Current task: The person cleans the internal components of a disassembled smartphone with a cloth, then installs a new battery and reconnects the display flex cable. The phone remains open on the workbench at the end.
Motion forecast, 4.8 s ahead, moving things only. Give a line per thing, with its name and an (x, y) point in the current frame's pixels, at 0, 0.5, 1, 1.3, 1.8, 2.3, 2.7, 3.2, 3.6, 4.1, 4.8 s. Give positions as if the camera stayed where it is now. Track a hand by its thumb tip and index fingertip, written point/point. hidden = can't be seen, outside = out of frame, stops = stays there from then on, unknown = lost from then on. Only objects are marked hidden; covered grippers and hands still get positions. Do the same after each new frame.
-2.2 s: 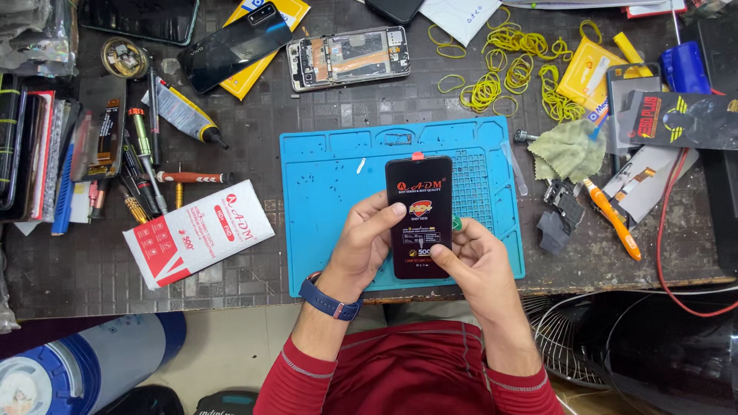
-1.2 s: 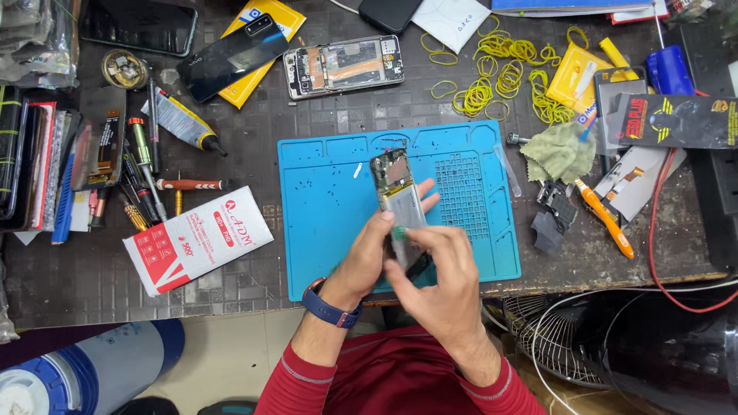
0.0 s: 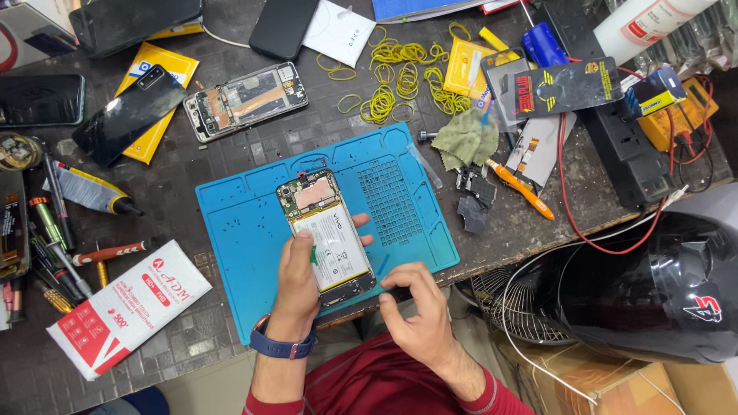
opened smartphone with exposed battery: (326, 236) (325, 239) (326, 243) (332, 245) (332, 244) (348, 246) (347, 246) (353, 253) (335, 261) (298, 252) (315, 253)
black motherboard cover with flap: (475, 198) (475, 198) (475, 198) (475, 198) (475, 198) (475, 198) (475, 198) (475, 198) (475, 198) (475, 198) (504, 190)
left hand: (303, 225)/(344, 208) (297, 230)/(341, 207) (293, 236)/(349, 217) (306, 235)/(356, 223) (304, 231)/(359, 220) (316, 234)/(362, 219) (326, 242)/(354, 220) (337, 252)/(358, 225) (312, 247)/(358, 228) (282, 250)/(306, 202) (272, 238)/(329, 205)
right hand: (386, 295)/(390, 282) (371, 288)/(375, 267) (370, 267)/(367, 262) (366, 264)/(369, 262) (368, 264)/(368, 260) (384, 253)/(369, 239) (379, 259)/(367, 250) (375, 279)/(365, 269) (363, 288)/(353, 276) (419, 235)/(421, 223) (519, 202)/(527, 198)

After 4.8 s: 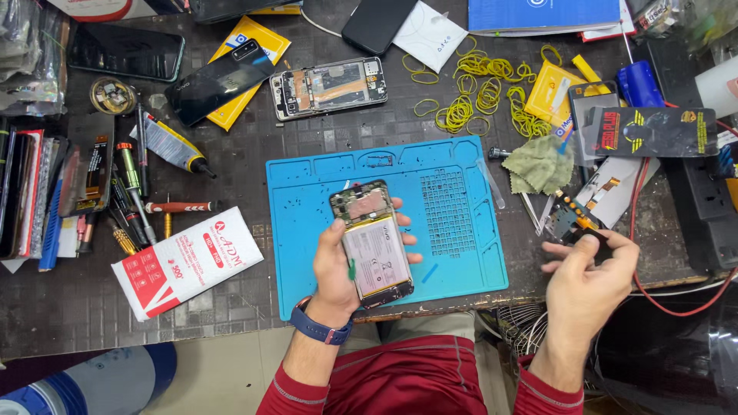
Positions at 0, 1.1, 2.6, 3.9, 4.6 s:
opened smartphone with exposed battery: (371, 243) (381, 247) (389, 250) (389, 251) (396, 258)
black motherboard cover with flap: (571, 219) (383, 211) (387, 213) (389, 216) (397, 224)
left hand: (336, 220)/(393, 199) (350, 215)/(396, 207) (379, 219)/(406, 230) (381, 220)/(417, 227) (386, 227)/(422, 236)
right hand: (587, 234)/(595, 232) (393, 237)/(401, 230) (407, 244)/(382, 203) (418, 193)/(391, 195) (436, 193)/(396, 200)

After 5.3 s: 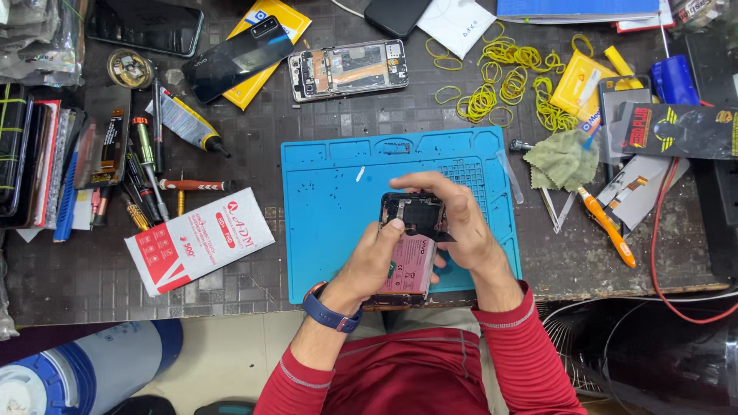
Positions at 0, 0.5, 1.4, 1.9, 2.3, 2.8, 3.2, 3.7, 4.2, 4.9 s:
black motherboard cover with flap: (414, 216) (413, 215) (400, 208) (399, 212) (398, 210) (397, 210) (400, 210) (399, 207) stops
phone back frame with grey panel: (623, 116) (623, 116) (623, 116) (623, 116) (623, 116) (623, 116) (623, 116) (614, 120) (626, 112) outside
black package with red and yellow print: (681, 130) (681, 130) (681, 130) (681, 130) (681, 130) (681, 130) (681, 130) (681, 130) (663, 131) (626, 159)
left hand: (398, 218)/(433, 233) (397, 217)/(435, 231) (397, 235)/(431, 211) (397, 241)/(433, 213) (397, 239)/(431, 210) (395, 239)/(427, 210) (396, 239)/(429, 210) (397, 236)/(430, 207) stops
right hand: (465, 202)/(398, 185) (428, 236)/(406, 178) (416, 152)/(418, 118) (438, 135)/(445, 110) (598, 212)/(637, 204) (637, 214)/(662, 221) (612, 181)/(639, 179) (587, 102)/(646, 74) (607, 78)/(672, 55) outside

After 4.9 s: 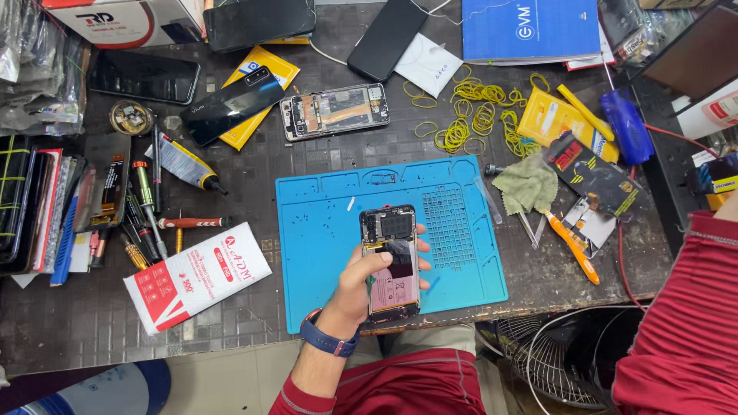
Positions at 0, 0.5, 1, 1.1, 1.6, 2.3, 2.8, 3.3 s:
opened smartphone with exposed battery: (391, 264) (385, 261) (365, 246) (363, 242) (368, 251) (372, 250) (375, 251) (380, 255)
black motherboard cover with flap: (389, 228) (377, 223) (351, 216) (349, 214) (348, 221) (355, 218) (362, 219) (365, 223)
phone back frame with grey panel: (692, 63) (575, 106) (421, 251) (407, 258) (376, 255) (373, 252) (377, 254) (380, 259)
left hand: (386, 257)/(416, 227) (363, 238)/(406, 219) (320, 231)/(375, 205) (315, 228)/(385, 207) (296, 238)/(369, 202) (322, 230)/(376, 206) (332, 227)/(379, 202) (329, 235)/(383, 206)
right hand: (686, 73)/(708, 39) (621, 165)/(662, 128) (439, 308)/(471, 245) (421, 316)/(466, 257) (382, 310)/(437, 269) (379, 305)/(432, 267) (370, 316)/(424, 265) (380, 309)/(428, 261)

